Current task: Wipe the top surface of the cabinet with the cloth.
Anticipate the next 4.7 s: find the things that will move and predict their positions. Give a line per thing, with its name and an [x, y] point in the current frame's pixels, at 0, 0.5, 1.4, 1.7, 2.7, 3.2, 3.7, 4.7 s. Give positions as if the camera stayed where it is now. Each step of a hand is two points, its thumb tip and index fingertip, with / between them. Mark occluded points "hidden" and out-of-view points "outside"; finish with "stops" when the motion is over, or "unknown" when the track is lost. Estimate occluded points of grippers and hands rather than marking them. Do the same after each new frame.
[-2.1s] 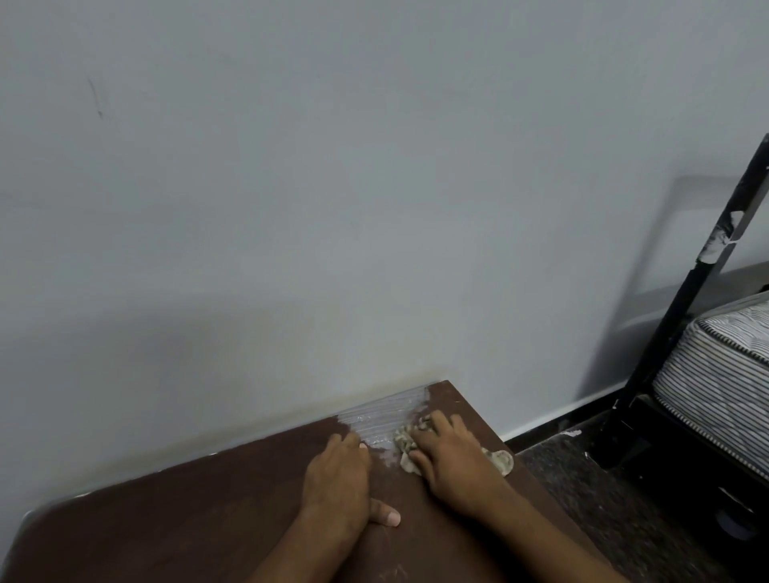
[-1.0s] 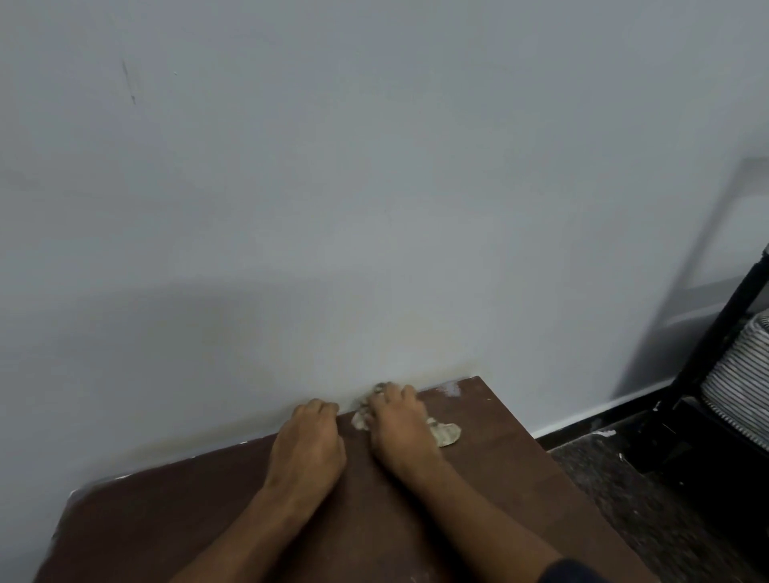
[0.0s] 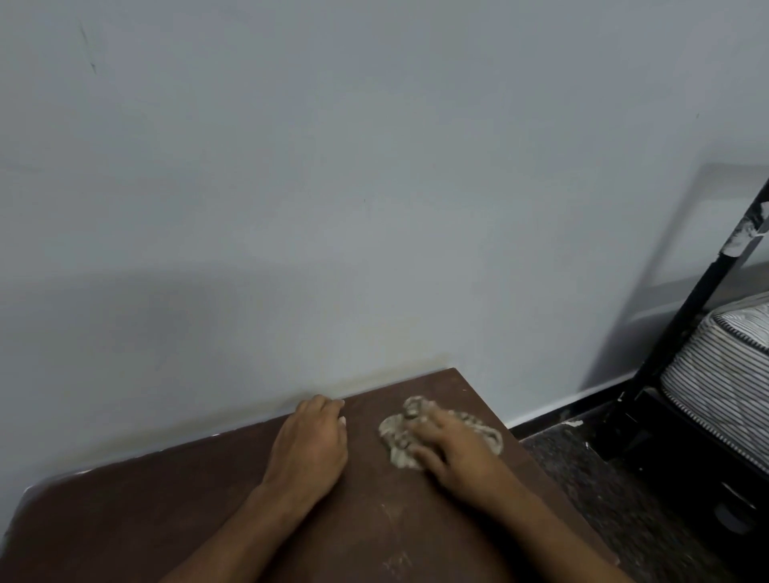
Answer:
green checked cloth: [430, 430] [426, 460] [460, 393] [446, 491] outside [406, 550] [368, 415] [515, 494]
left hand: [344, 412]/[345, 396] [362, 418]/[365, 402] [386, 432]/[383, 411] [391, 450]/[390, 430] [386, 519]/[387, 494] [369, 469]/[370, 452] [321, 436]/[313, 418] [415, 502]/[411, 469]
right hand: [413, 441]/[401, 416] [394, 466]/[378, 431] [446, 403]/[446, 375] [422, 515]/[406, 470] outside/[435, 532] [352, 575]/[347, 498] [339, 425]/[343, 392] [481, 504]/[482, 459]

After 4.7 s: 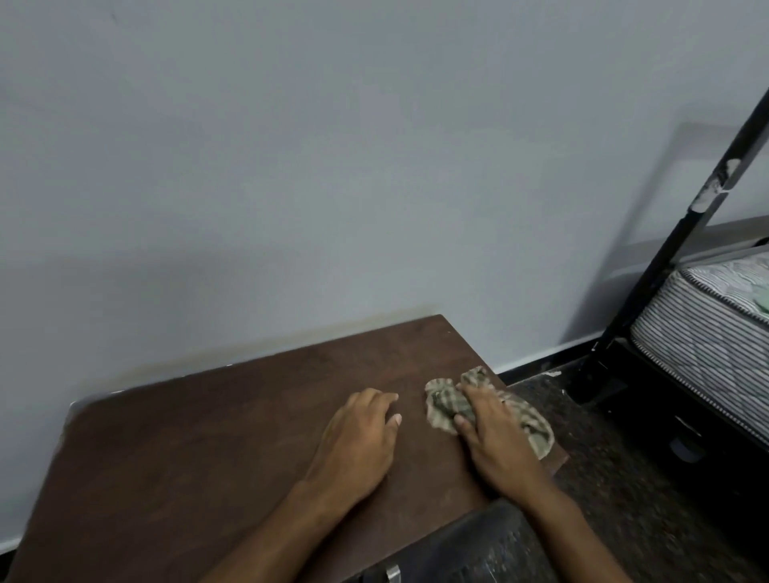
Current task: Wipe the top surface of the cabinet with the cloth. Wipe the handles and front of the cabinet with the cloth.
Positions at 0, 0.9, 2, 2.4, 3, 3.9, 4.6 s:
green checked cloth: [487, 409] outside outside [389, 523] [457, 497] [318, 566] outside
left hand: [401, 407]/[399, 386] outside outside outside/[312, 572] [413, 539]/[421, 495] outside outside
right hand: [457, 416]/[460, 383] outside outside [414, 568]/[363, 525] [458, 538]/[420, 489] outside/[271, 563] outside/[247, 553]

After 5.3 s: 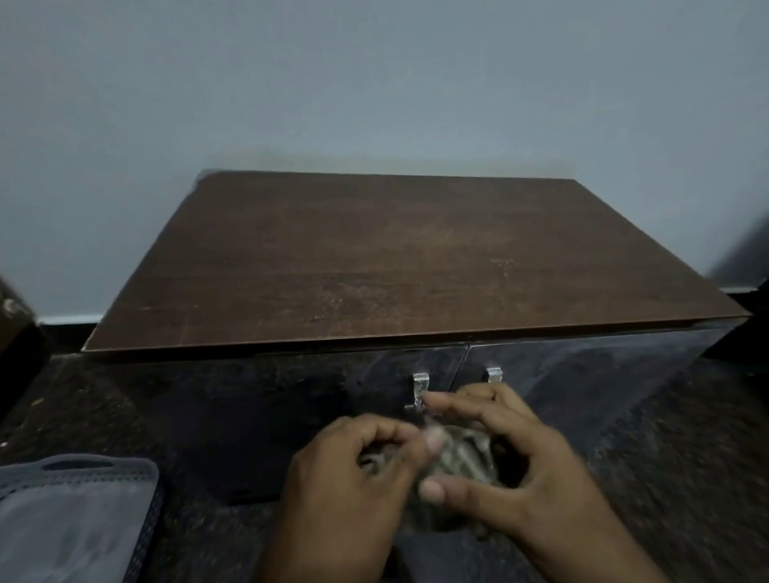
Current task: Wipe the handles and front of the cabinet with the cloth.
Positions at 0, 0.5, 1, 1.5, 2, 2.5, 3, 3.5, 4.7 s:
green checked cloth: [447, 466] [430, 455] [435, 469] [455, 490] [460, 491] [459, 474] [454, 490] [403, 489] [411, 501]
left hand: [446, 421]/[435, 436] [397, 399]/[395, 421] [409, 405]/[415, 425] [501, 442]/[472, 434] [425, 463]/[459, 449] [473, 424]/[448, 435] [425, 394]/[399, 400] [403, 385]/[408, 390] [392, 395]/[394, 404]
right hand: [424, 509]/[420, 415] [465, 419]/[461, 411] [464, 397]/[454, 389] [479, 388]/[470, 381] [505, 393]/[491, 393] [462, 422]/[460, 395] [461, 393]/[472, 391] [424, 382]/[431, 354] [434, 391]/[429, 379]

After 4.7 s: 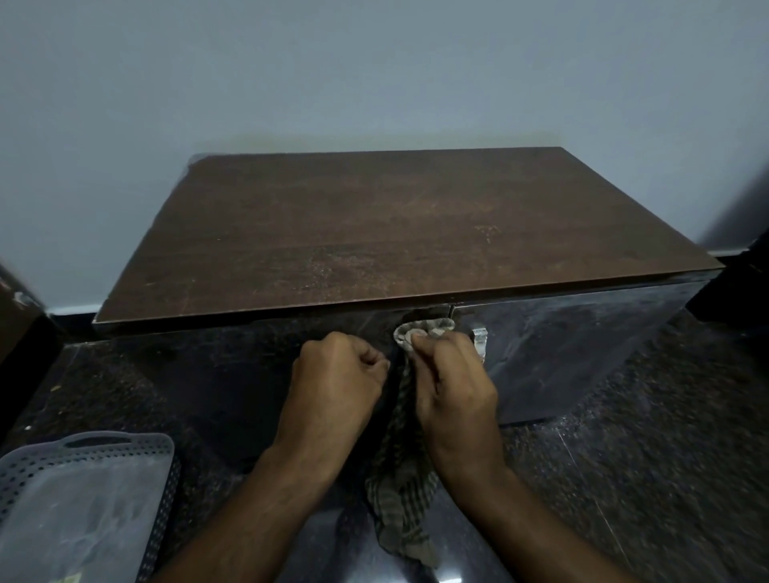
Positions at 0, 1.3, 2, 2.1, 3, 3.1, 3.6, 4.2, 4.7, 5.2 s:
green checked cloth: [404, 451] [401, 442] [406, 449] [410, 445] [408, 446] [410, 442] [407, 451] [397, 473] stops
left hand: [384, 359]/[386, 367] [373, 364]/[374, 375] [388, 368]/[390, 377] [390, 366]/[391, 376] [383, 361]/[385, 365] [382, 358]/[385, 361] [380, 357]/[381, 362] [365, 363]/[366, 373] [370, 374]/[379, 380] [368, 371]/[368, 391]
right hand: [422, 352]/[417, 341] [406, 334]/[400, 328] [417, 346]/[410, 334] [435, 340]/[431, 331] [428, 357]/[427, 359] [433, 345]/[432, 346] [432, 350]/[426, 341] [394, 365]/[391, 354] [387, 347]/[384, 342] [376, 337]/[374, 331]

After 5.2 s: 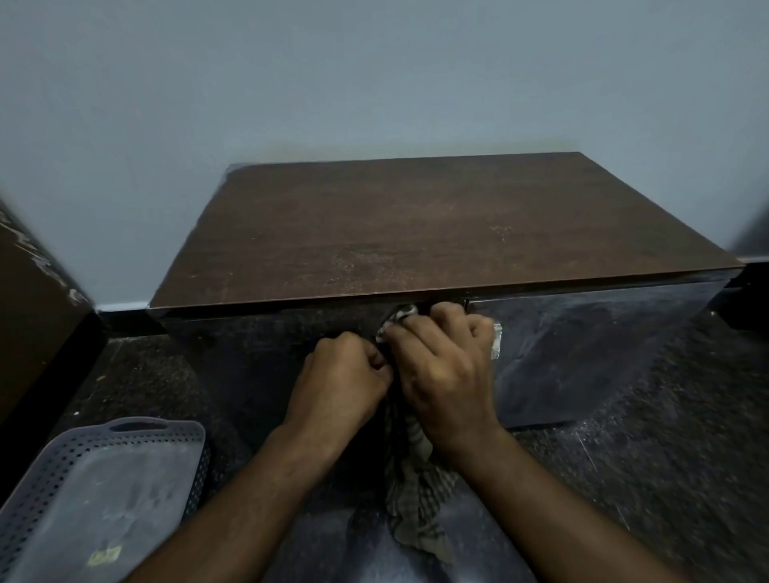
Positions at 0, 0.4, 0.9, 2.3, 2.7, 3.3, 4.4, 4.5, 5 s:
green checked cloth: [413, 451] [413, 452] [410, 459] [419, 442] [416, 456] [420, 452] [424, 460] [425, 458] [433, 475]
left hand: [386, 363]/[386, 381] [384, 372]/[388, 386] [395, 370]/[401, 373] [423, 341]/[421, 347] [416, 362]/[419, 377] [420, 351]/[428, 354] [427, 357]/[425, 357] [427, 357]/[426, 358] [429, 353]/[430, 362]
right hand: [395, 328]/[393, 323] [407, 343]/[408, 346] [410, 347]/[419, 355] [436, 335]/[443, 335] [433, 358]/[428, 363] [435, 347]/[428, 344] [434, 363]/[422, 368] [432, 369]/[424, 373] [442, 349]/[442, 348]

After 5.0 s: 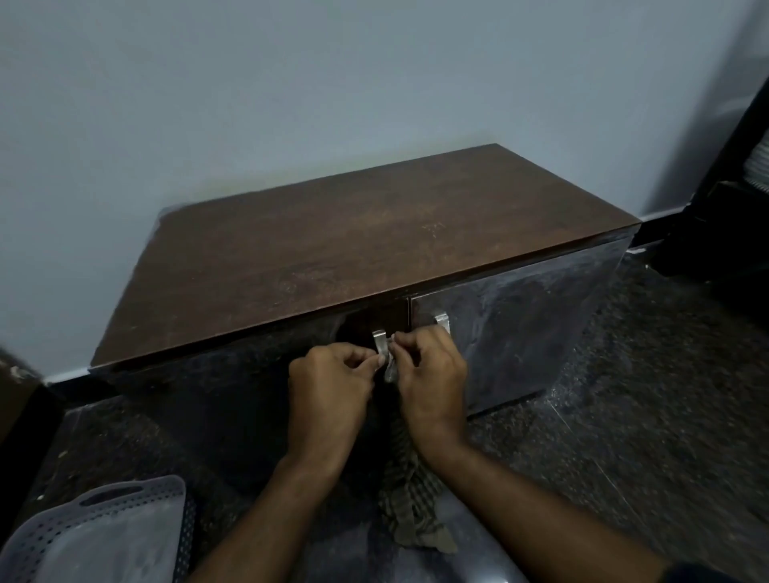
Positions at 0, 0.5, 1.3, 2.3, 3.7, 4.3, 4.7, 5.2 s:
green checked cloth: [408, 469] [407, 467] [413, 478] [416, 481] [396, 455] [392, 453] [419, 444] [414, 449]
left hand: [385, 354]/[386, 362] [383, 355]/[384, 355] [378, 347]/[376, 345] [368, 354]/[371, 352] [385, 354]/[384, 354] [379, 353]/[381, 353] [370, 349]/[371, 348] [368, 350]/[369, 350]
right hand: [398, 348]/[397, 346] [401, 353]/[412, 342] [352, 378]/[346, 386] [358, 385]/[360, 382] [400, 362]/[399, 356] [400, 359]/[399, 350] [385, 362]/[390, 338] [382, 356]/[393, 339]

